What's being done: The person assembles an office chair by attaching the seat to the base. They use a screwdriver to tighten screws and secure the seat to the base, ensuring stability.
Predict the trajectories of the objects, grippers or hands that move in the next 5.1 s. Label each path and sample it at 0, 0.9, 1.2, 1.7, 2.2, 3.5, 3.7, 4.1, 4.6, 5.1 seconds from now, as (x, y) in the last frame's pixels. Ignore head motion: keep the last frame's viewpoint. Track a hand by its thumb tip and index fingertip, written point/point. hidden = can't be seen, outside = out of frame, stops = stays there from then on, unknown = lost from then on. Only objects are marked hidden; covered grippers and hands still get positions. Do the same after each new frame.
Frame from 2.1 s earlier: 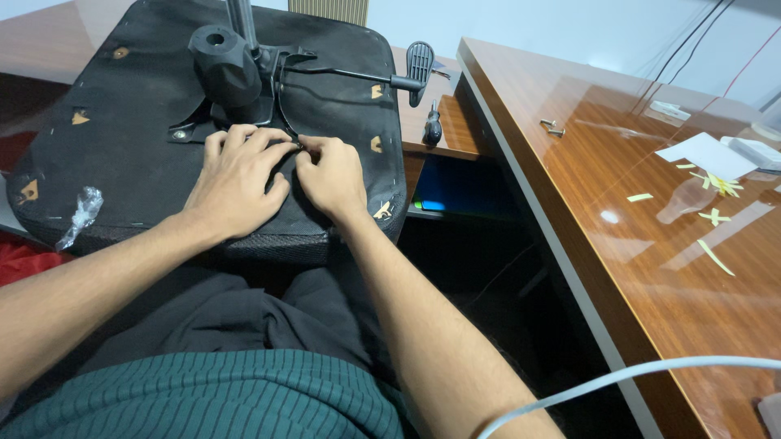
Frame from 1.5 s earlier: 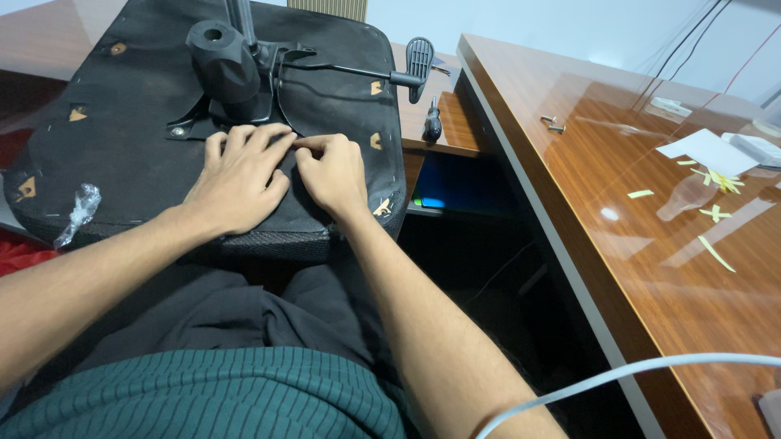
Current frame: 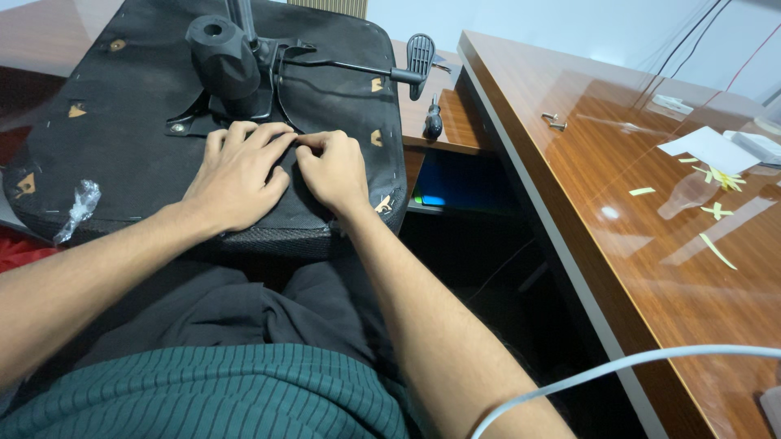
left hand: (284, 174)/(290, 135) (283, 176)/(290, 137) (284, 178)/(290, 135) (286, 174)/(294, 133) (285, 172)/(295, 121) (281, 178)/(293, 117) (284, 183)/(285, 114) (281, 181)/(282, 109) (285, 182)/(285, 112) (283, 188)/(297, 131)
right hand: (304, 145)/(299, 135) (305, 146)/(300, 136) (305, 146)/(300, 137) (298, 153)/(297, 144) (296, 156)/(297, 149) (302, 156)/(299, 141) (302, 156)/(298, 143) (304, 154)/(299, 141) (298, 157)/(297, 146) (408, 120)/(431, 94)

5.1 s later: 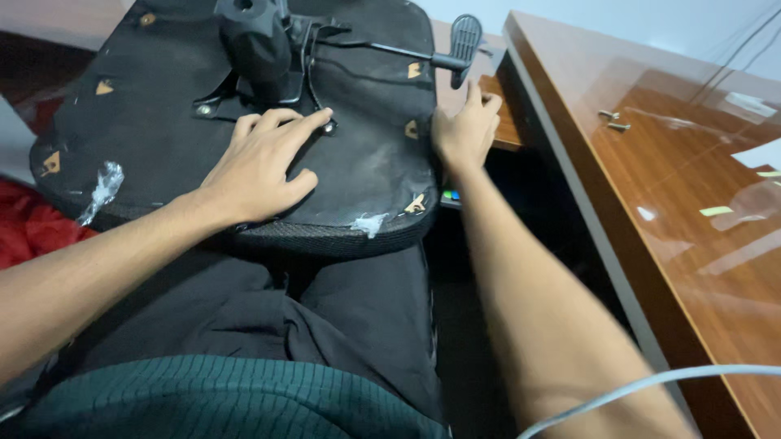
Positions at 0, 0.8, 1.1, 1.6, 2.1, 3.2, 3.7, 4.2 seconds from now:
black-handled screwdriver: (475, 113) (480, 116) (574, 66) outside outside outside (311, 11) (314, 13)
left hand: (306, 177)/(324, 117) (306, 176)/(327, 130) (302, 167)/(316, 118) (294, 168)/(297, 89) (297, 165)/(304, 96) (301, 167)/(306, 106) stops
right hand: (442, 109)/(469, 81) (487, 123)/(490, 118) (561, 56)/(598, 50) outside outside outside outside outside

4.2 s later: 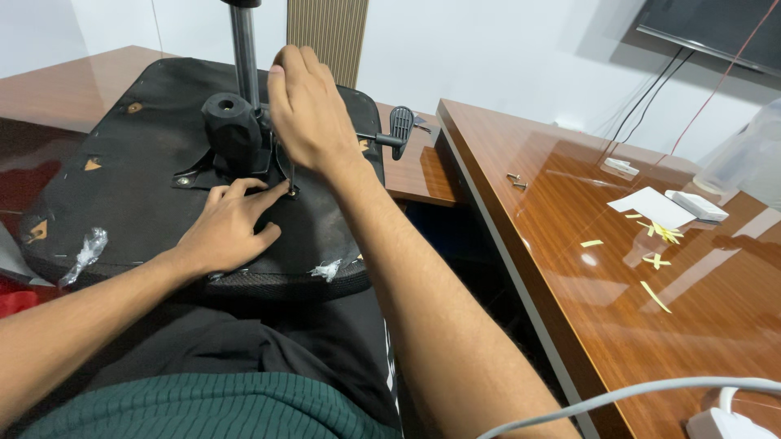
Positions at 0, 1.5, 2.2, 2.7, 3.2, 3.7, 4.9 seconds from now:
black-handled screwdriver: (290, 119) (299, 121) (288, 115) (282, 118) (301, 121) (363, 156) (410, 203)
left hand: (275, 231)/(282, 185) (274, 230)/(283, 183) (273, 231)/(281, 178) (275, 234)/(281, 182) (272, 234)/(283, 183) (270, 231)/(285, 188) (267, 239)/(286, 204)
right hand: (277, 69)/(276, 66) (297, 83)/(292, 69) (284, 88)/(277, 73) (264, 82)/(277, 65) (289, 84)/(310, 85) (412, 118)/(421, 123) (435, 221)/(435, 229)

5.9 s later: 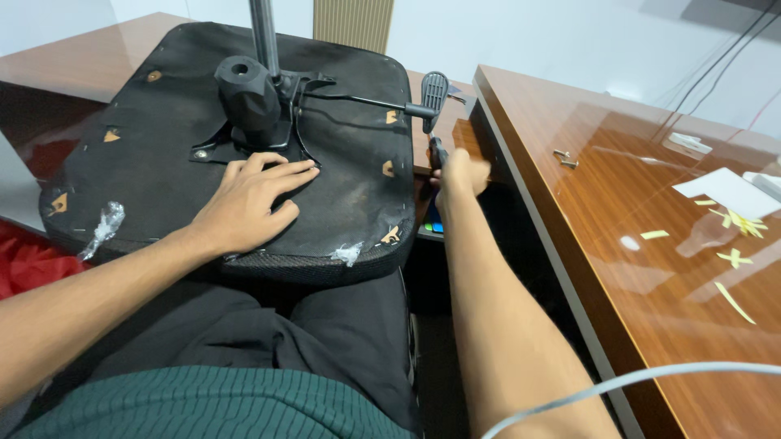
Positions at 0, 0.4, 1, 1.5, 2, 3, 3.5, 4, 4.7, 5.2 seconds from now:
silver screw: (569, 163) (564, 160) (557, 156) (464, 144) (410, 128) (425, 111) (417, 142) (409, 139) hidden hidden
white cable: (632, 378) (632, 378) (632, 378) (632, 378) (632, 378) (632, 378) (632, 378) (656, 431) (549, 344) (586, 220)
left hand: (292, 206)/(312, 171) (293, 204)/(310, 171) (308, 209)/(318, 176) (365, 284)/(394, 225) (370, 283)/(401, 222) outside/(500, 406) outside outside (562, 370)/(578, 395) (596, 243)/(602, 283)
right hand: (462, 153)/(463, 153) (550, 151)/(567, 127) (570, 166)/(563, 157) (466, 141)/(472, 135) (410, 123)/(422, 119) (425, 102)/(441, 106) (417, 129)/(429, 127) (410, 119)/(420, 124) (504, 58)/(503, 77) (741, 28)/(746, 23)

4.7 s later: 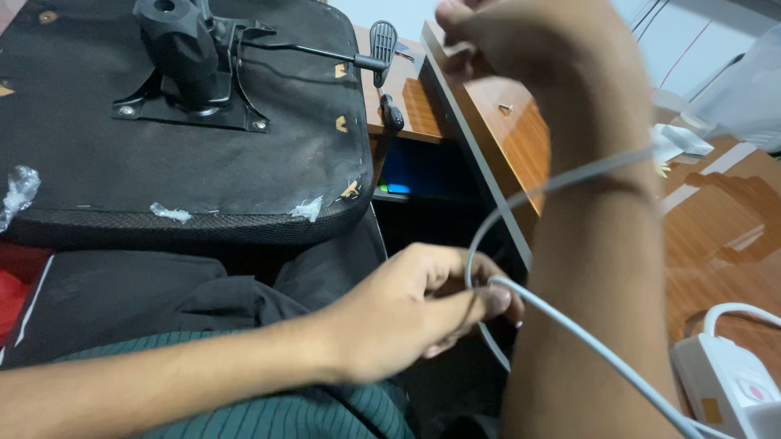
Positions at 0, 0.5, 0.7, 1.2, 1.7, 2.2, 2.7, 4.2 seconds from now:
white cable: (494, 280) (528, 160) (545, 124) (641, 15) (465, 330) stops
left hand: (505, 295)/(518, 318) (533, 172)/(538, 214) (545, 138)/(571, 149) (596, 60)/(643, 40) (441, 166)/(467, 153) (339, 225)/(339, 179) (335, 230)/(341, 183) (332, 228)/(336, 183)
right hand: (452, 7)/(451, 28) outside outside (519, 107)/(579, 97) (399, 139)/(425, 139) (346, 173)/(362, 174) (356, 184)/(363, 176) (352, 185)/(348, 174)

